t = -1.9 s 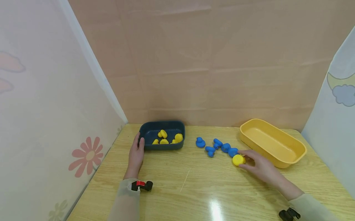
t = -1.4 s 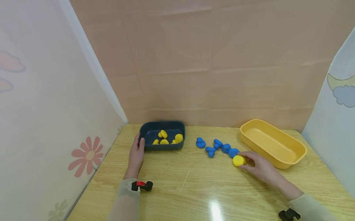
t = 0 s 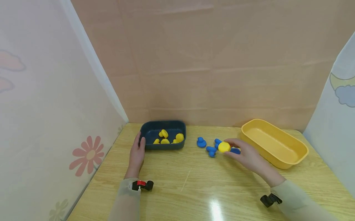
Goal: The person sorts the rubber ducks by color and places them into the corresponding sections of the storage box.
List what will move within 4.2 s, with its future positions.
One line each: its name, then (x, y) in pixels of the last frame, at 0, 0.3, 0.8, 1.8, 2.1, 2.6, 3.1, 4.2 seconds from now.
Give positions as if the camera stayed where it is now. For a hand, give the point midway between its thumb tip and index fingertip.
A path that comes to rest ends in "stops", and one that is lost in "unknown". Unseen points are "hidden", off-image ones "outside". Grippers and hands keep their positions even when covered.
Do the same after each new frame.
yellow rubber duck: (224, 147) (215, 143) (204, 136) (186, 130) (182, 130) (176, 134) (170, 129) (170, 129)
right hand: (228, 148) (219, 144) (207, 137) (188, 131) (184, 131) (182, 130) (186, 133) (218, 144)

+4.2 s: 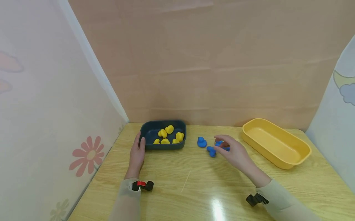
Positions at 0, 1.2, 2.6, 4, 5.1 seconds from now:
right hand: (218, 144) (270, 145) (306, 151) (306, 150) (300, 150)

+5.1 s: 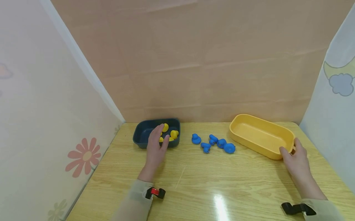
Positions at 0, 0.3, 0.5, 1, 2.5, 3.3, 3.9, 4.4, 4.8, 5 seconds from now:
yellow plastic tray: (262, 137) (260, 136) (259, 135) (254, 133) (233, 133) stops
blue rubber duck: (196, 139) (196, 139) (196, 139) (196, 139) (196, 139) (196, 139) (194, 146) (193, 141) (198, 137) (202, 135)
left hand: (169, 131) (179, 132) (183, 133) (193, 136) (208, 145) (196, 145) (197, 146) (196, 142) (200, 138) (204, 135)
right hand: (291, 143) (296, 141) (296, 140) (291, 135) (265, 132) stops

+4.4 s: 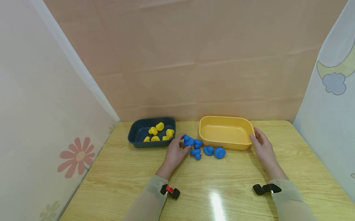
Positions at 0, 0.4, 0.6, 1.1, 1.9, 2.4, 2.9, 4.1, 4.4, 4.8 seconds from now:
blue rubber duck: (189, 141) (193, 136) (197, 134) (205, 132) (210, 138) stops
left hand: (191, 141) (195, 137) (199, 134) (208, 132) (208, 132) (200, 135) (199, 145) (197, 154) stops

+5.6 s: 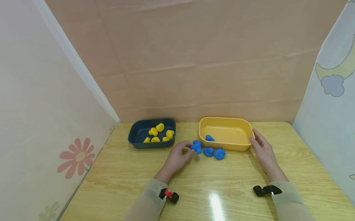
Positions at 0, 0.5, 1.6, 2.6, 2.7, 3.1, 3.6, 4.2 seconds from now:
blue rubber duck: (197, 148) (199, 140) (206, 129) stops
left hand: (197, 149) (200, 140) (206, 131) (200, 133) (199, 134) (199, 139) (201, 144) (201, 146)

